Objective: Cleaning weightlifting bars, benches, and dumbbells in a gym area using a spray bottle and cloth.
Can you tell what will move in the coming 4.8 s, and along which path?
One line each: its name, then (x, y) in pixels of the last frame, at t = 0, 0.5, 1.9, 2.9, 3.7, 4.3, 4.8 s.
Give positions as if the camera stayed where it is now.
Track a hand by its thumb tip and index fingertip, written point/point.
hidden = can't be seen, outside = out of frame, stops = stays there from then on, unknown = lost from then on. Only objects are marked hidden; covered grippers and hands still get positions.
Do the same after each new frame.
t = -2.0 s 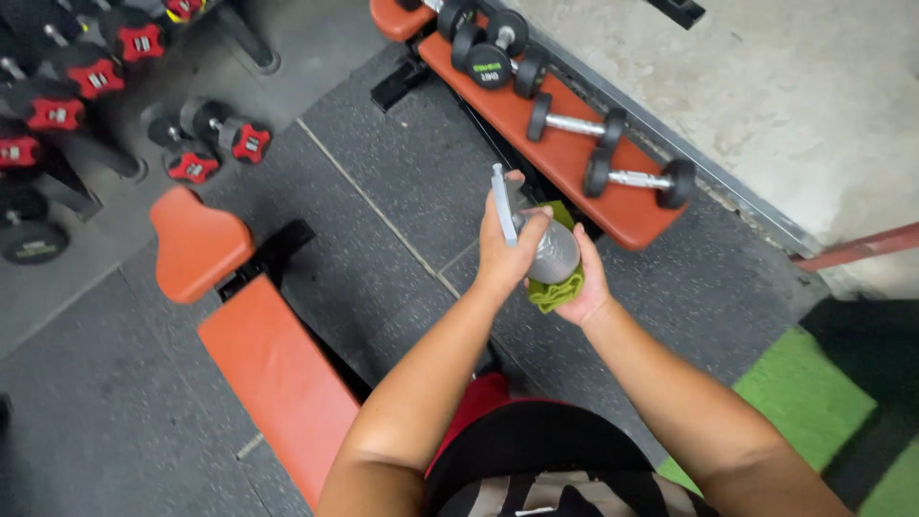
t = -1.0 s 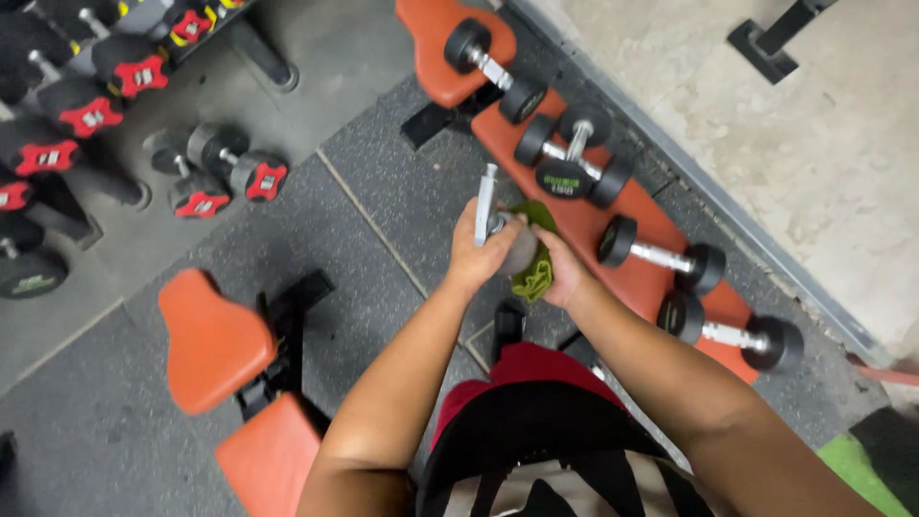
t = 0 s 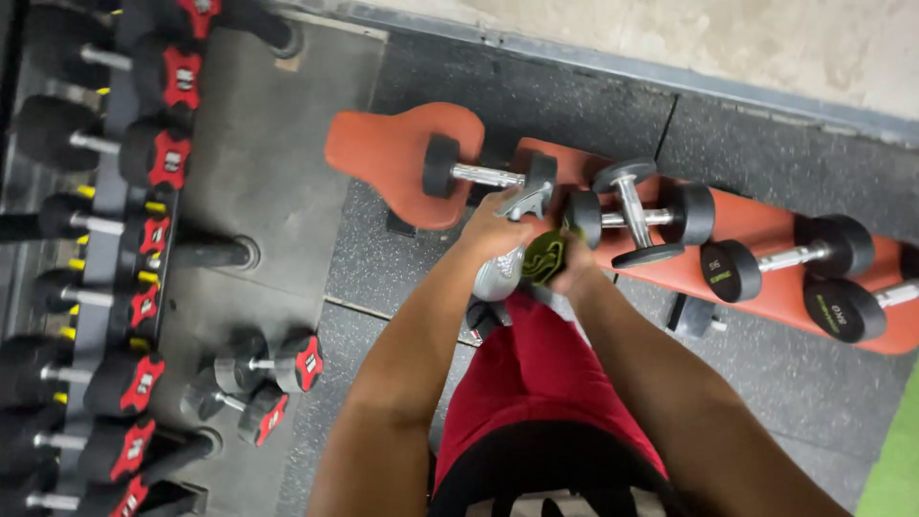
clear spray bottle with grey trigger: (507, 247) (530, 203) (320, 172) (346, 188) (434, 198) (441, 197) (449, 208)
green cleaning cloth: (544, 257) (539, 222) (389, 203) (422, 148) (521, 166) (532, 174) (537, 167)
black 7.5 kg dumbbell: (487, 175) (487, 175) (392, 152) (390, 155) (479, 167) (491, 169) (492, 175)
left hand: (529, 223)/(521, 186) (544, 196)/(552, 176) (338, 149)/(363, 104) (352, 161)/(361, 162) (444, 173)/(454, 173) (451, 173)/(463, 132) (455, 188)/(467, 174)
right hand: (563, 228)/(543, 231) (553, 197)/(530, 188) (383, 179)/(386, 183) (400, 133)/(406, 135) (500, 152)/(504, 152) (513, 158)/(515, 159) (515, 160)/(520, 155)

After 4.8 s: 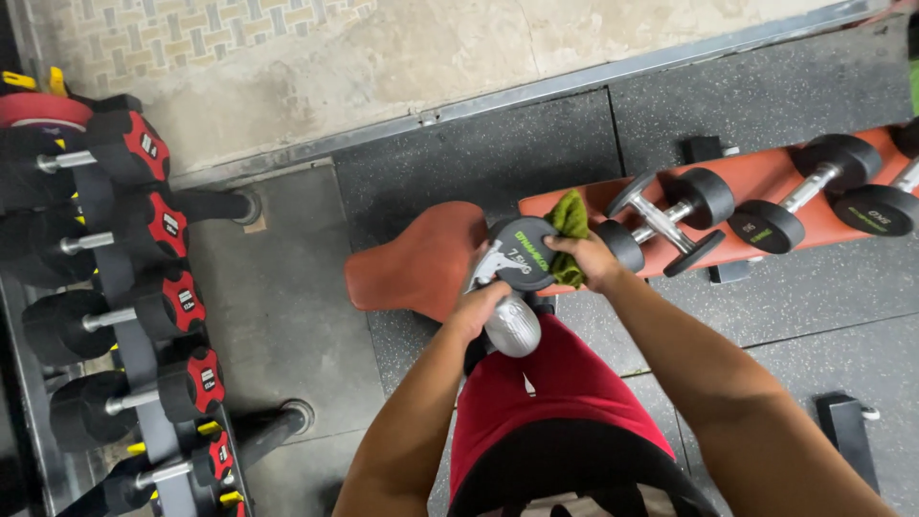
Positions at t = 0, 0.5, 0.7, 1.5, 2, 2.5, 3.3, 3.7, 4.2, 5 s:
clear spray bottle with grey trigger: (507, 307) (489, 306) (478, 306) (509, 329) (666, 267) (671, 241) (656, 340) (507, 327) (496, 317) (493, 327)
green cleaning cloth: (569, 236) (568, 227) (559, 213) (649, 218) (678, 199) (666, 194) (734, 256) (599, 266) (587, 264) (587, 271)
black 2.5 kg dumbbell: (662, 224) (662, 224) (662, 224) (678, 239) (655, 232) (656, 231) (642, 219) (540, 187) (537, 194) (535, 205)
left hand: (506, 289)/(505, 268) (499, 285)/(482, 238) (491, 286)/(483, 240) (531, 296)/(516, 264) (674, 224)/(666, 225) (664, 207)/(666, 214) (687, 311)/(682, 286) (538, 298)/(546, 285) (524, 300)/(527, 262) (522, 311)/(527, 267)
right hand: (548, 240)/(544, 230) (546, 237)/(551, 223) (546, 240)/(565, 204) (633, 236)/(646, 218) (672, 212)/(682, 203) (661, 195)/(648, 202) (726, 223)/(701, 214) (592, 227)/(575, 221) (576, 232)/(556, 225) (580, 242)/(557, 235)

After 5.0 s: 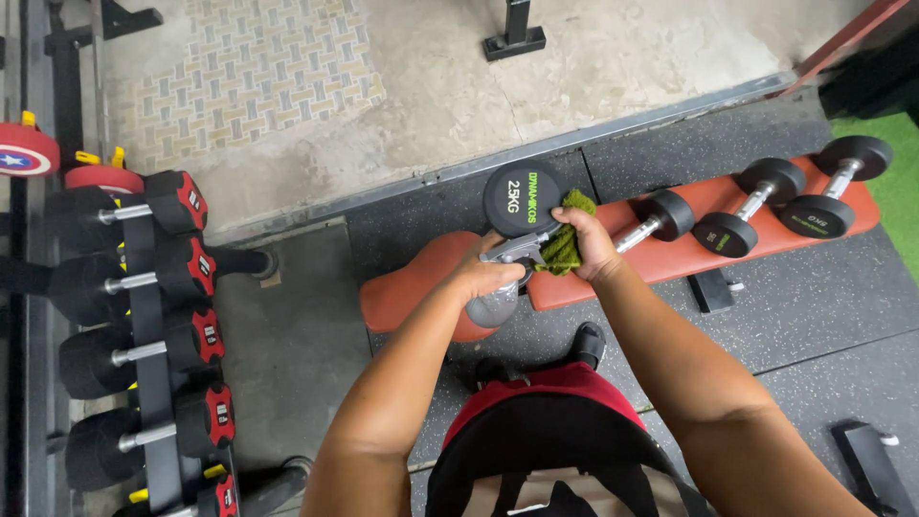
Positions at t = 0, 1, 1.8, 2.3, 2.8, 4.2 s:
clear spray bottle with grey trigger: (495, 290) (489, 305) (471, 283) (453, 250) (472, 233) (496, 276)
green cleaning cloth: (567, 234) (520, 180) (528, 167) (536, 160) (538, 159) (527, 200)
left hand: (518, 270)/(520, 240) (510, 279)/(506, 256) (508, 247)/(492, 216) (499, 229)/(487, 190) (520, 222)/(494, 192) (501, 283)/(514, 230)
right hand: (559, 208)/(541, 209) (536, 207)/(522, 158) (537, 179)/(522, 151) (541, 174)/(530, 152) (541, 174)/(531, 154) (527, 232)/(529, 194)

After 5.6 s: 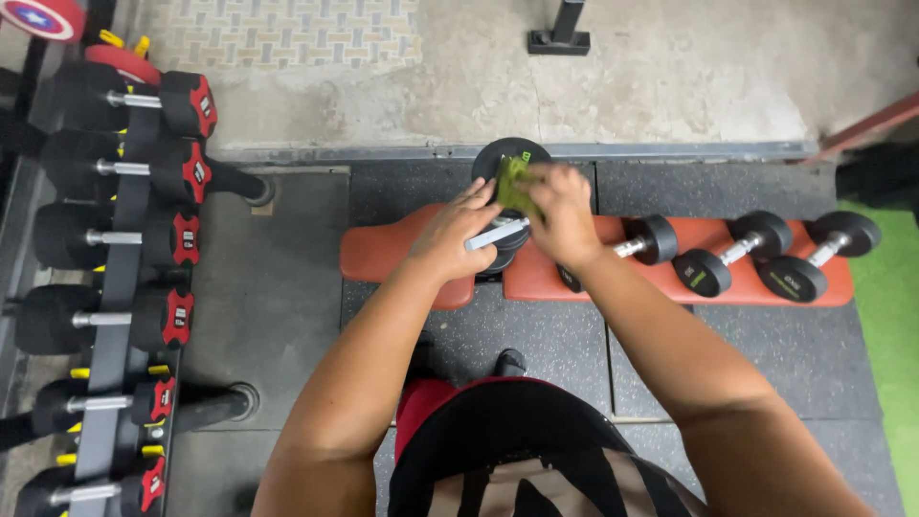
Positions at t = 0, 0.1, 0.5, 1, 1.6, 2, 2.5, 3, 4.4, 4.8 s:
clear spray bottle with grey trigger: (477, 244) (478, 243) (478, 256) (469, 254) (463, 269) (471, 262) (489, 268) (487, 270) (497, 244) (499, 243)
green cleaning cloth: (517, 187) (528, 186) (522, 122) (506, 109) (465, 163) (459, 179) (542, 158) (488, 154) (527, 188) (530, 175)
black 2.5 kg dumbbell: (510, 180) (510, 179) (513, 175) (508, 170) (491, 200) (514, 176) (515, 181) (514, 204) (517, 179) (515, 179)
left hand: (487, 245)/(500, 197) (488, 245)/(500, 204) (511, 254)/(522, 205) (512, 256)/(518, 203) (509, 272)/(515, 210) (513, 261)/(519, 211) (526, 257)/(526, 210) (507, 254)/(505, 219) (505, 247)/(504, 205) (505, 245)/(508, 197)
right hand: (533, 203)/(523, 181) (543, 206)/(531, 182) (522, 143)/(526, 116) (503, 118)/(518, 109) (481, 180)/(469, 169) (476, 185)/(462, 168) (565, 172)/(552, 154) (506, 180)/(487, 150) (555, 210)/(526, 199) (554, 183)/(527, 174)

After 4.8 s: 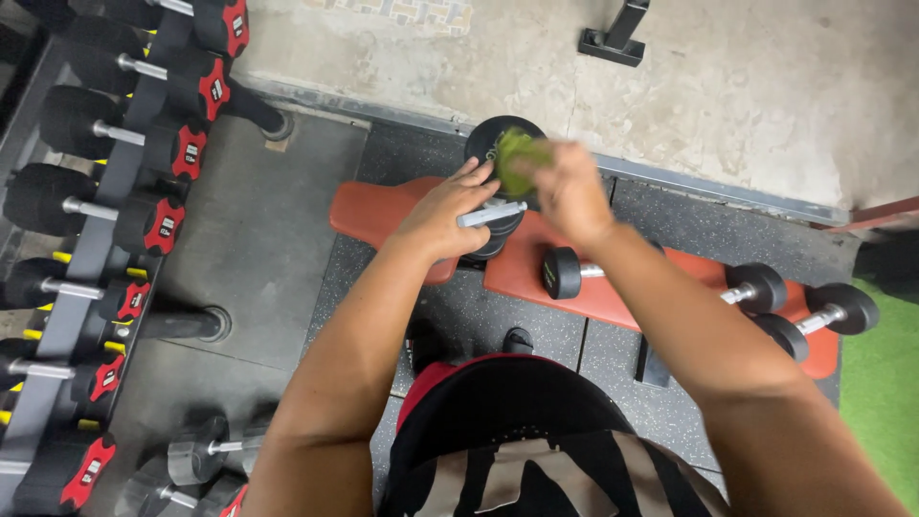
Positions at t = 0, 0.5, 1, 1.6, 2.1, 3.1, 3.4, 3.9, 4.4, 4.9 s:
clear spray bottle with grey trigger: (474, 224) (448, 230) (448, 236) (452, 238) (451, 242) (456, 238) (467, 237) (431, 203) (434, 201) (433, 209)
green cleaning cloth: (520, 162) (496, 127) (488, 104) (568, 119) (466, 153) (525, 119) (528, 163) (497, 125) (518, 166) (530, 147)
left hand: (478, 228)/(494, 180) (490, 232)/(504, 183) (491, 237)/(503, 187) (496, 233)/(506, 179) (497, 244)/(504, 202) (495, 231)/(504, 179) (493, 237)/(502, 181) (442, 194)/(446, 152) (463, 195)/(498, 146) (460, 217)/(486, 173)
right hand: (542, 177)/(516, 160) (514, 153)/(493, 113) (484, 103)/(505, 97) (559, 116)/(574, 109) (474, 184)/(449, 176) (533, 144)/(540, 126) (541, 185)/(550, 154) (470, 155)/(481, 120) (512, 216)/(493, 200) (544, 172)/(526, 146)

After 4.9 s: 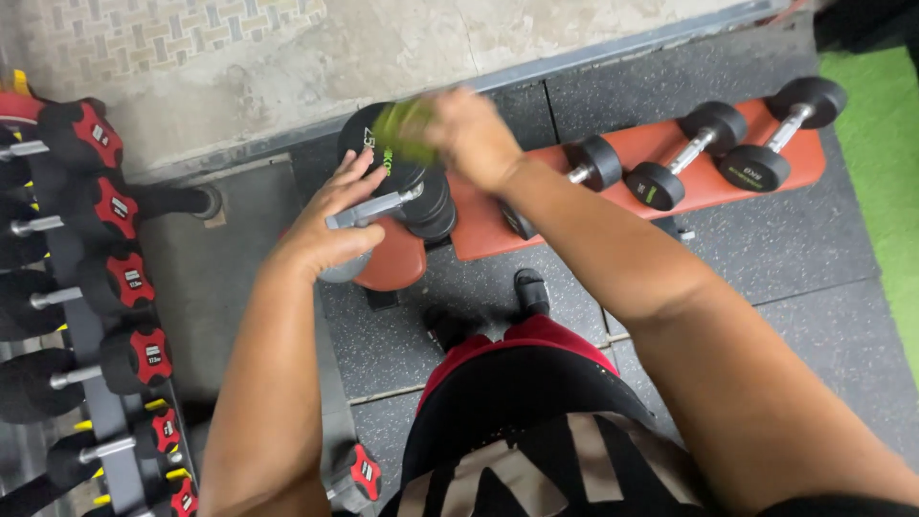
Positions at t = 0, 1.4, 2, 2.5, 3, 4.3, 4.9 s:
clear spray bottle with grey trigger: (349, 241) (390, 224) (389, 224) (345, 241) (356, 216) (376, 234) (405, 236)
green cleaning cloth: (408, 131) (446, 200) (445, 170) (446, 175) (425, 213) hidden hidden
left hand: (378, 235)/(382, 177) (408, 210)/(415, 189) (409, 206)/(410, 184) (357, 232)/(346, 202) (366, 213)/(378, 156) (399, 218)/(378, 159) (417, 213)/(375, 161)
right hand: (437, 146)/(402, 134) (457, 222)/(436, 192) (452, 197)/(434, 161) (444, 187)/(436, 166) (378, 224)/(366, 210) (412, 170)/(398, 146) (412, 154)/(393, 139)

